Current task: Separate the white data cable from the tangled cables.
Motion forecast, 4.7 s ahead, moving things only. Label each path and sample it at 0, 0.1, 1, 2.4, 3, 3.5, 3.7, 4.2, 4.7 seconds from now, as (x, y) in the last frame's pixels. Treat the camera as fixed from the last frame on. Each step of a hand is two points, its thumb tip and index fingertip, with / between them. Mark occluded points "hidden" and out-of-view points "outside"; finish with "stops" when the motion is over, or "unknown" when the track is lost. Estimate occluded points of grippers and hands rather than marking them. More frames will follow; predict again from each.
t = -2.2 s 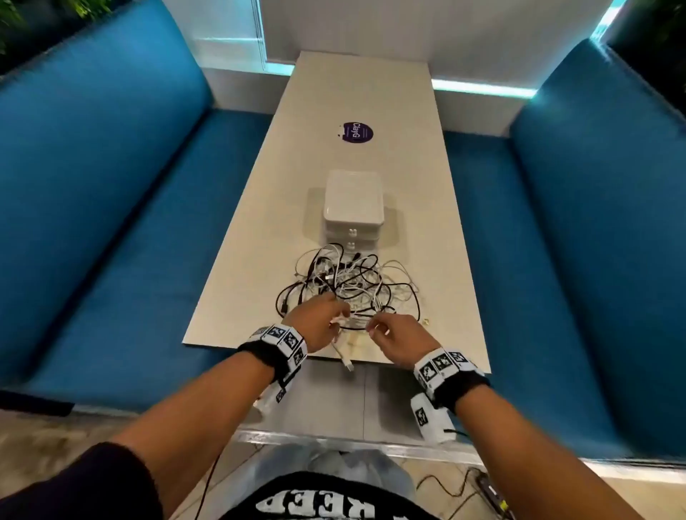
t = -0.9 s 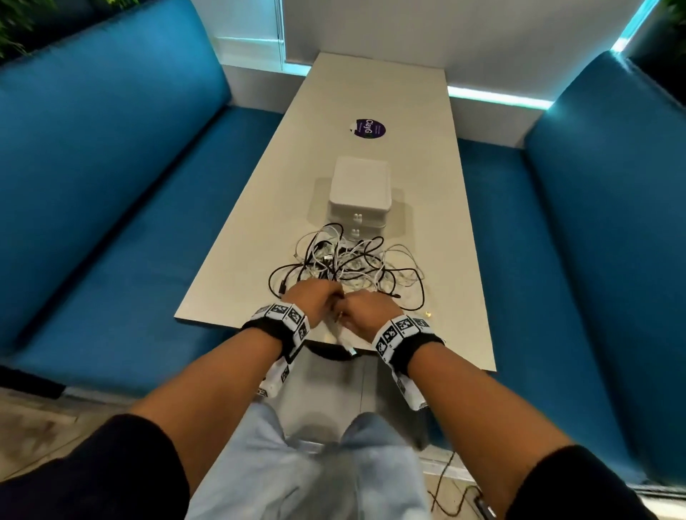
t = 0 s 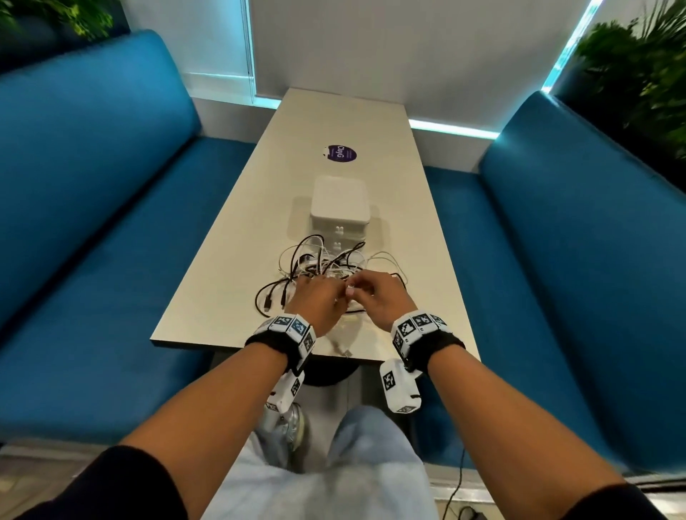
tangle of black and white cables: (322, 270) (321, 273) (315, 273) (303, 269) stops
white data cable: (349, 283) (350, 285) (374, 280) (365, 284) (367, 292) (359, 300) (359, 295) (384, 298) (367, 286)
left hand: (343, 295)/(345, 297) (340, 297)/(346, 294) (356, 294)/(349, 295) (352, 307)/(340, 309) (340, 306)/(327, 310) (349, 302)/(338, 301) (351, 309)/(336, 304) (354, 305)/(345, 305) (355, 296)/(358, 285)
right hand: (348, 292)/(347, 289) (348, 292)/(347, 289) (383, 273)/(375, 282) (372, 276)/(368, 289) (378, 297)/(379, 301) (352, 304)/(357, 301) (354, 296)/(364, 299) (404, 296)/(408, 305) (369, 288)/(363, 295)

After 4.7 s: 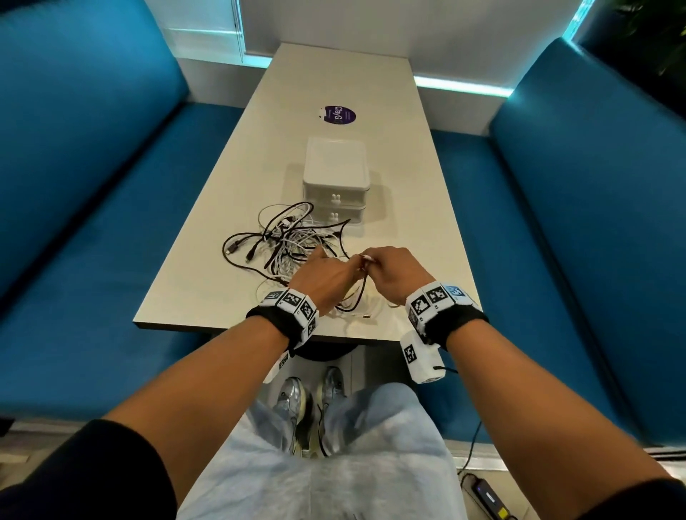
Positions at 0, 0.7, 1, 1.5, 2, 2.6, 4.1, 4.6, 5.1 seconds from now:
tangle of black and white cables: (289, 244) (289, 242) (286, 242) (283, 237) (282, 241) (281, 241) (280, 239) (265, 236) (268, 237)
white data cable: (367, 261) (390, 269) (368, 271) (383, 269) (369, 267) (412, 274) (401, 277) (373, 291) (400, 277)
black data cable: hidden hidden hidden (356, 252) hidden hidden (337, 251) (338, 271) (339, 289)
left hand: (353, 272)/(356, 260) (355, 279)/(345, 283) (358, 276)/(349, 277) (342, 275)/(323, 286) (348, 282)/(339, 278) (351, 281)/(337, 282) (336, 286)/(317, 290) (341, 247)/(333, 206) (316, 252)/(319, 250)
right hand: (369, 263)/(362, 271) (415, 261)/(413, 260) (364, 274)/(363, 278) (407, 264)/(416, 267) (360, 270)/(363, 273) (361, 276)/(358, 275) (383, 265)/(378, 270) (343, 292)/(341, 285) (364, 252)/(367, 260)

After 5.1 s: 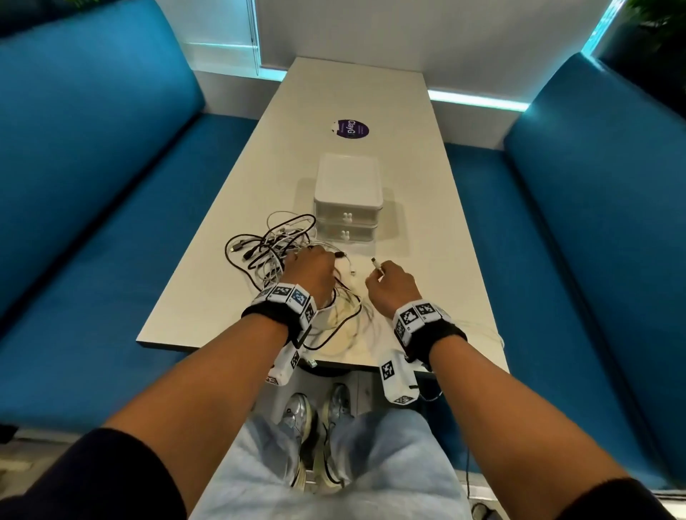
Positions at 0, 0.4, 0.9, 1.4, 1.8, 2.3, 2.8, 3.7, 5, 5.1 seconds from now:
tangle of black and white cables: (277, 255) (278, 255) (284, 263) (288, 268) (292, 272) (293, 272) (289, 272) (289, 276) (295, 274) (296, 274)
white data cable: (413, 300) (431, 297) (386, 261) (382, 269) (375, 272) (400, 289) (360, 276) (362, 285) stops
black data cable: (348, 311) (353, 312) (358, 312) (360, 315) (361, 317) (362, 320) hidden hidden hidden hidden
left hand: (326, 272)/(329, 270) (327, 283)/(329, 289) (345, 268)/(355, 250) (358, 267)/(355, 269) (360, 283)/(366, 285) (342, 290)/(346, 280) (342, 301)/(347, 292) (347, 288)/(342, 291) (345, 295)/(341, 297) (350, 294)/(343, 296)
right hand: (375, 273)/(378, 281) (351, 273)/(358, 269) (382, 269)/(383, 265) (371, 274)/(371, 283) (367, 274)/(360, 275) (435, 286)/(427, 287) (360, 277)/(347, 285) (361, 292)/(367, 293) (361, 302)/(365, 303) (366, 299)/(369, 300)

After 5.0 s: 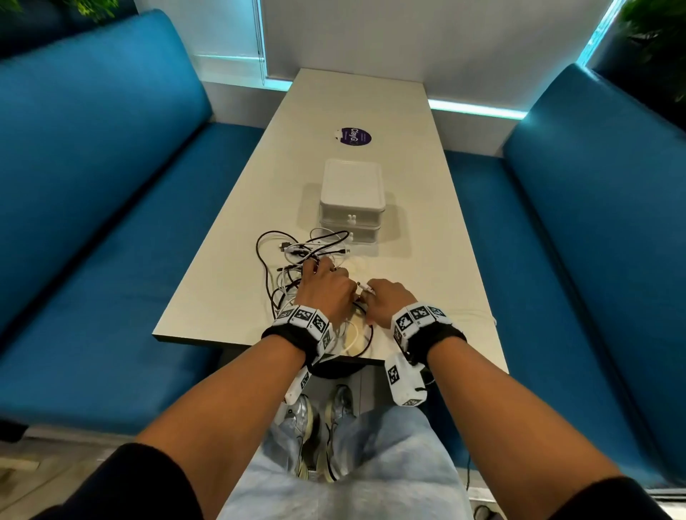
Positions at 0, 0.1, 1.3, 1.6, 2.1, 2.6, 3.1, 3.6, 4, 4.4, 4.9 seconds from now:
white data cable: (367, 288) (368, 286) (396, 284) (398, 280) (393, 275) (400, 279) (427, 268) (412, 267) (421, 272) (434, 281) (438, 276)
black data cable: hidden hidden hidden (363, 312) hidden hidden hidden hidden (359, 326) hidden hidden
left hand: (349, 292)/(346, 294) (354, 291)/(348, 293) (354, 289)/(347, 288) (357, 289)/(345, 280) (352, 290)/(360, 279) (341, 298)/(355, 283) (358, 296)/(357, 289) (372, 289)/(358, 294) (364, 292)/(357, 295) (362, 292)/(356, 296) (356, 295)/(355, 294)
right hand: (365, 299)/(369, 301) (369, 297)/(372, 298) (375, 283)/(381, 285) (392, 280)/(396, 283) (387, 275)/(391, 281) (413, 275)/(413, 280) (376, 285)/(374, 265) (380, 286)/(384, 293) (422, 282)/(424, 276) (373, 293)/(374, 303) (423, 289)/(422, 289)

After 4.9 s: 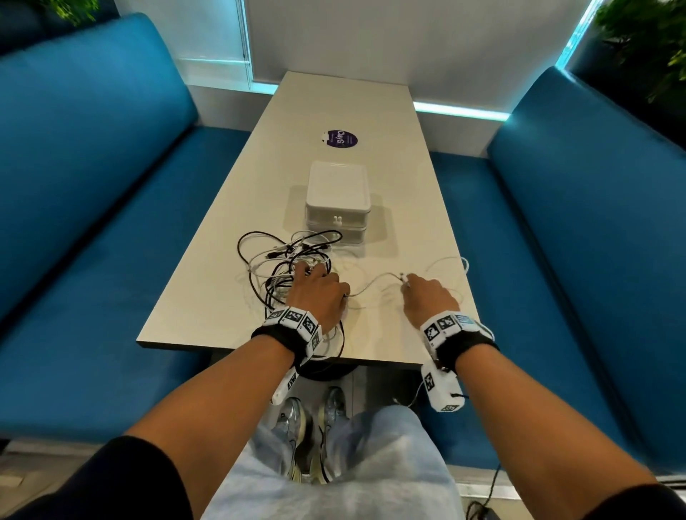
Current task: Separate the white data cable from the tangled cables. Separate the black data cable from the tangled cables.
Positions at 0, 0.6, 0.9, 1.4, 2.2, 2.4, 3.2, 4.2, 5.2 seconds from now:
white data cable: (423, 274) (405, 277) (409, 277) (455, 284) (488, 327) (501, 337) (486, 335) (482, 323) (512, 332)
black data cable: hidden hidden hidden hidden hidden (328, 314) (328, 305) (343, 292) (369, 284)
left hand: (342, 296)/(342, 295) (350, 295)/(344, 298) (345, 295)/(336, 296) (345, 290)/(339, 298) (333, 276)/(334, 281) (325, 267)/(322, 271) (281, 291)/(284, 275) (340, 286)/(343, 273) (345, 285)/(344, 284)
right hand: (409, 287)/(408, 288) (357, 286)/(350, 278) (383, 291)/(385, 293) (355, 293)/(355, 291) (432, 290)/(432, 285) (386, 296)/(377, 301) (357, 296)/(356, 303) (349, 290)/(356, 293) (395, 282)/(400, 291)

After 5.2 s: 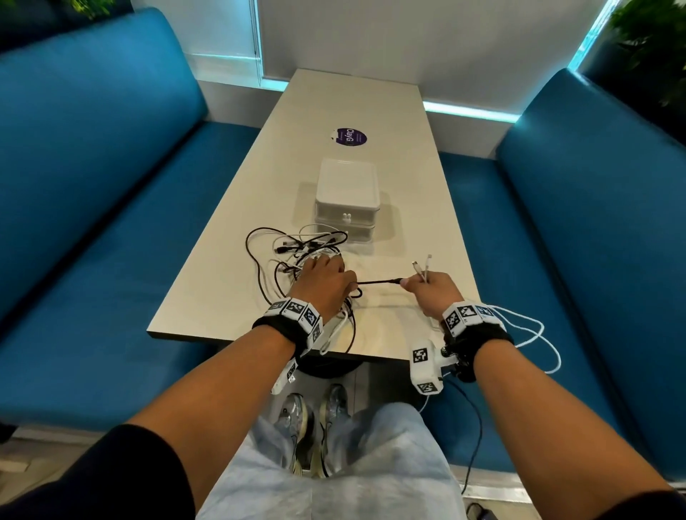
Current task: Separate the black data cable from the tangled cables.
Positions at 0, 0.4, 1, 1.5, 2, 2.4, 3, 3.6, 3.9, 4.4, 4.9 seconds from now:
tangle of black and white cables: (305, 270) (306, 269) (309, 271) (309, 271) (307, 268) (304, 268) (306, 270) (317, 277) stops
white data cable: (520, 332) (512, 331) (519, 332) (475, 315) (480, 309) (481, 311) (479, 313) (477, 316) (475, 321) (427, 382) (416, 381)
black data cable: (377, 282) (367, 280) (385, 289) (366, 300) (366, 288) (366, 289) (360, 279) (363, 274) (364, 270) (378, 274) (376, 274)
left hand: (353, 282)/(351, 281) (356, 277)/(350, 283) (356, 289)/(353, 288) (348, 297)/(352, 296) (348, 291)/(342, 283) (343, 288)/(342, 285) (346, 282)/(333, 271) (328, 254)/(329, 255) (339, 275)/(368, 244) (342, 271)/(338, 270) (339, 276)/(351, 278)
right hand: (402, 280)/(408, 289) (374, 274)/(385, 297) (426, 287)/(426, 290) (368, 276)/(368, 289) (381, 275)/(388, 277) (382, 272)/(387, 273) (381, 278)/(391, 282) (384, 272)/(395, 279) (381, 267)/(390, 272) (413, 271)/(424, 284) (401, 271)/(410, 282)

